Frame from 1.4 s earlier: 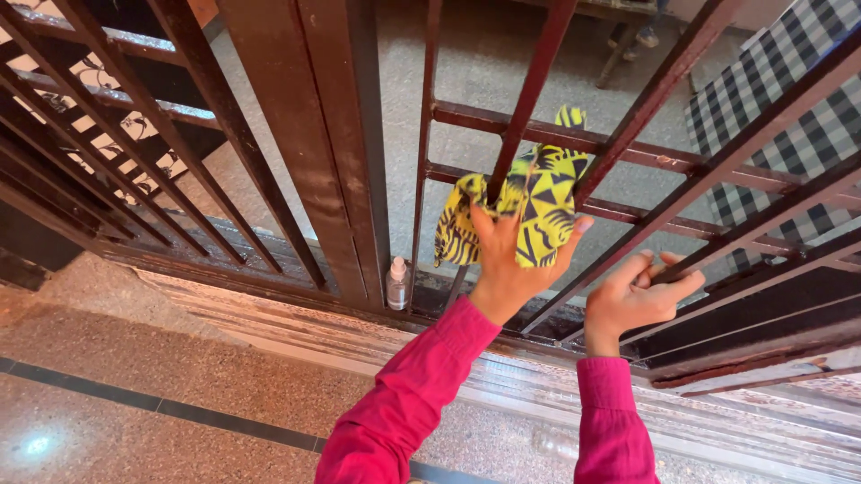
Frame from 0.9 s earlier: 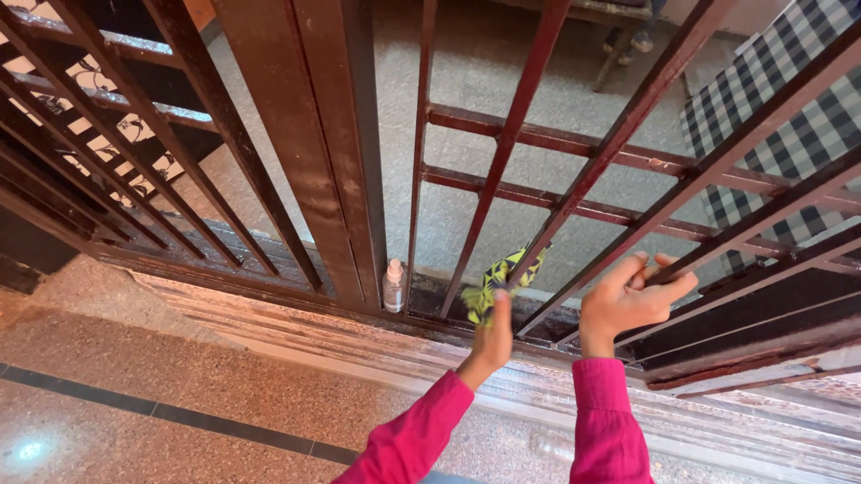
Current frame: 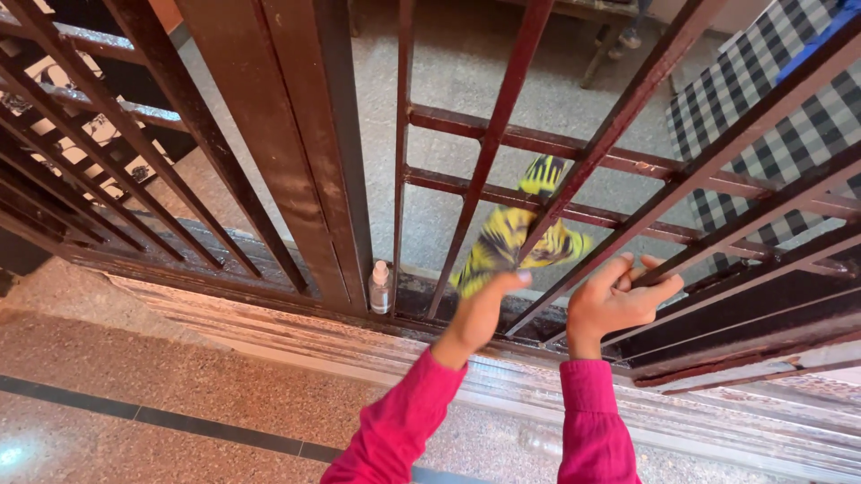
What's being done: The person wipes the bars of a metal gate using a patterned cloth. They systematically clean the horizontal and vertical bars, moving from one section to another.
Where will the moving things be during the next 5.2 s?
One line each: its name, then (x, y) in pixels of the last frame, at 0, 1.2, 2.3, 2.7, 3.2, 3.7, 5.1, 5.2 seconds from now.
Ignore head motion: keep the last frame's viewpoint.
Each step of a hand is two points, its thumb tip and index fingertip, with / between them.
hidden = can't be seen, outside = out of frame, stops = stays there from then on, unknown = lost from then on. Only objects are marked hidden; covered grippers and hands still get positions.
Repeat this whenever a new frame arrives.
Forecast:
yellow and black patterned cloth: (518, 239) (451, 292) (431, 349) (574, 256) (555, 247) (545, 239) (577, 204) (585, 194)
left hand: (513, 287)/(530, 275) (481, 290)/(461, 270) (451, 362)/(456, 361) (599, 277)/(588, 232) (566, 267)/(568, 236) (569, 263)/(556, 233) (563, 230)/(571, 215) (571, 220)/(581, 207)
right hand: (632, 256)/(643, 262) (629, 256)/(641, 261) (639, 261)/(655, 263) (638, 261)/(664, 269) (627, 253)/(649, 266) stops

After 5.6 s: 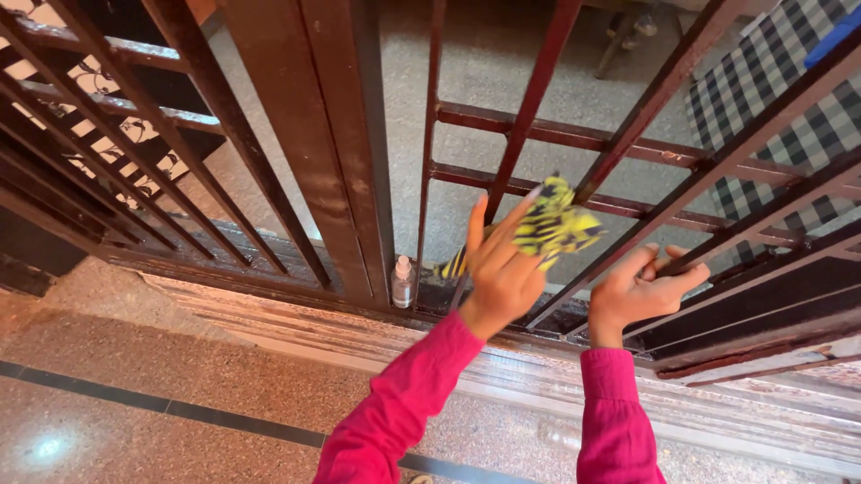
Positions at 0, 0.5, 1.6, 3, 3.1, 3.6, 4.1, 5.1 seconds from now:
yellow and black patterned cloth: (549, 226) (513, 153) (507, 174) (432, 137) (422, 109) (426, 193) (515, 349) (585, 343)
left hand: (537, 246)/(551, 233) (521, 191)/(527, 159) (515, 189)/(531, 175) (441, 149)/(400, 51) (441, 132)/(396, 58) (437, 196)/(395, 151) (474, 316)/(498, 286) (590, 338)/(610, 306)
right hand: (656, 247)/(666, 254) (655, 246)/(666, 252) (653, 246)/(663, 254) (652, 249)/(663, 254) (652, 250)/(663, 255) (654, 251)/(665, 257) (651, 243)/(662, 249) (609, 341)/(603, 316)

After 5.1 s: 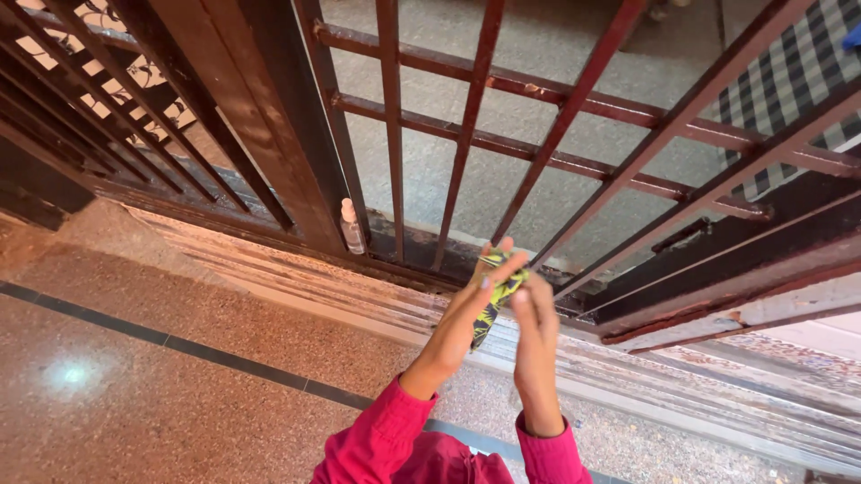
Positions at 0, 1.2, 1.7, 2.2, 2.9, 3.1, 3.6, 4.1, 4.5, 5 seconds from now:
yellow and black patterned cloth: (495, 289) (605, 360) (723, 198) (729, 208) (726, 216) (713, 249) (795, 202) (763, 219) (702, 256) (722, 231)
left hand: (486, 278)/(519, 254) (610, 218)/(617, 180) (550, 156)/(550, 124) (546, 153)/(545, 118) (546, 156)/(545, 122) (548, 157)/(546, 125) (551, 154)/(547, 121) stops
right hand: (524, 291)/(526, 268) (656, 367)/(621, 327) (648, 224)/(688, 204) (668, 191)/(711, 187) (687, 211)/(737, 200) (670, 245)/(706, 234) (745, 215)/(783, 200) (713, 215)/(733, 197) (664, 253)/(688, 232) (666, 236)/(714, 216)

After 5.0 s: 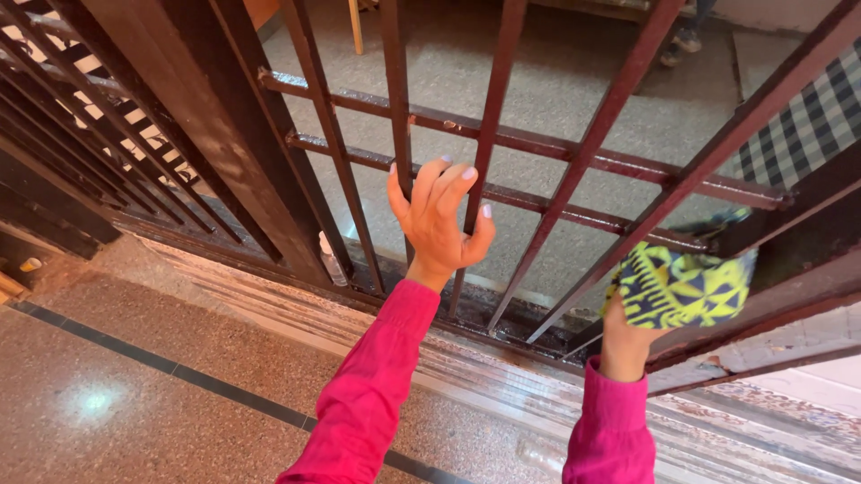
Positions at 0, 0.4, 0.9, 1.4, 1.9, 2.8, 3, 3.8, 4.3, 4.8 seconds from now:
yellow and black patterned cloth: (683, 280) (619, 317) (574, 353) (646, 307) (604, 323) (611, 286) (608, 287) (571, 318) (538, 337) (524, 338)
right hand: (630, 283)/(674, 265) (586, 312)/(602, 291) (552, 350)/(563, 337) (604, 312)/(631, 296) (584, 321)/(588, 308) (605, 262)/(608, 261) (593, 268)/(589, 278) (556, 305)/(565, 285) (543, 316)/(541, 305) (507, 335)/(519, 320)

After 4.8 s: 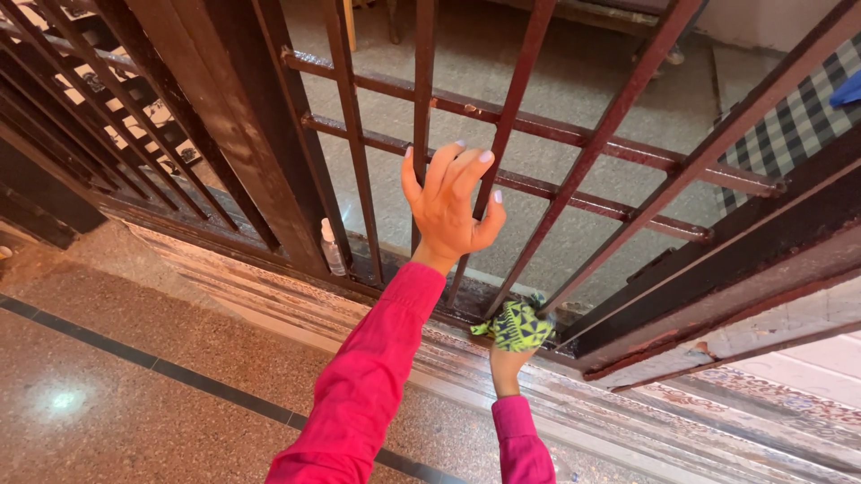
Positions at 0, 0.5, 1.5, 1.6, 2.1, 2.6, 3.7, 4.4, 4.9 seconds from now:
yellow and black patterned cloth: (518, 325) (530, 331) (675, 261) (672, 257) (662, 258) (650, 276) (585, 316) (549, 355) (712, 265)
right hand: (502, 322)/(513, 308) (532, 324)/(535, 313) (626, 252)/(703, 256) (646, 255)/(704, 244) (632, 244)/(699, 244) (667, 252)/(669, 234) (567, 305)/(594, 296) (538, 350)/(547, 336) (674, 270)/(681, 249)

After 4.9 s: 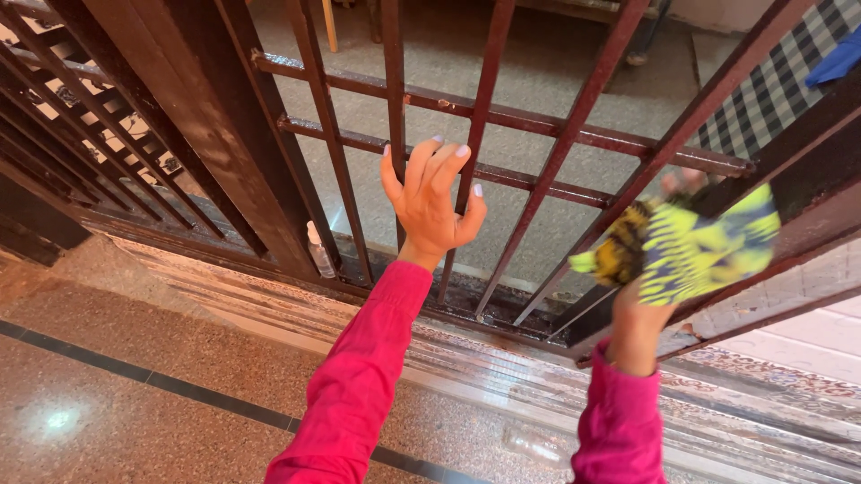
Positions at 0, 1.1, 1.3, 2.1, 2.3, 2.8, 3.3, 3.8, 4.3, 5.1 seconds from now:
yellow and black patterned cloth: (693, 246) (618, 284) (588, 305) (615, 374) (680, 353) (793, 237) (716, 284) (778, 228) (604, 295) (487, 340)
right hand: (657, 253)/(662, 232) (598, 283)/(607, 263) (564, 296)/(571, 282) (605, 384)/(617, 360) (676, 358)/(715, 324) (718, 239)/(770, 186) (646, 262)/(683, 230) (715, 241)/(740, 233) (601, 326)/(608, 317) (498, 357)/(510, 323)

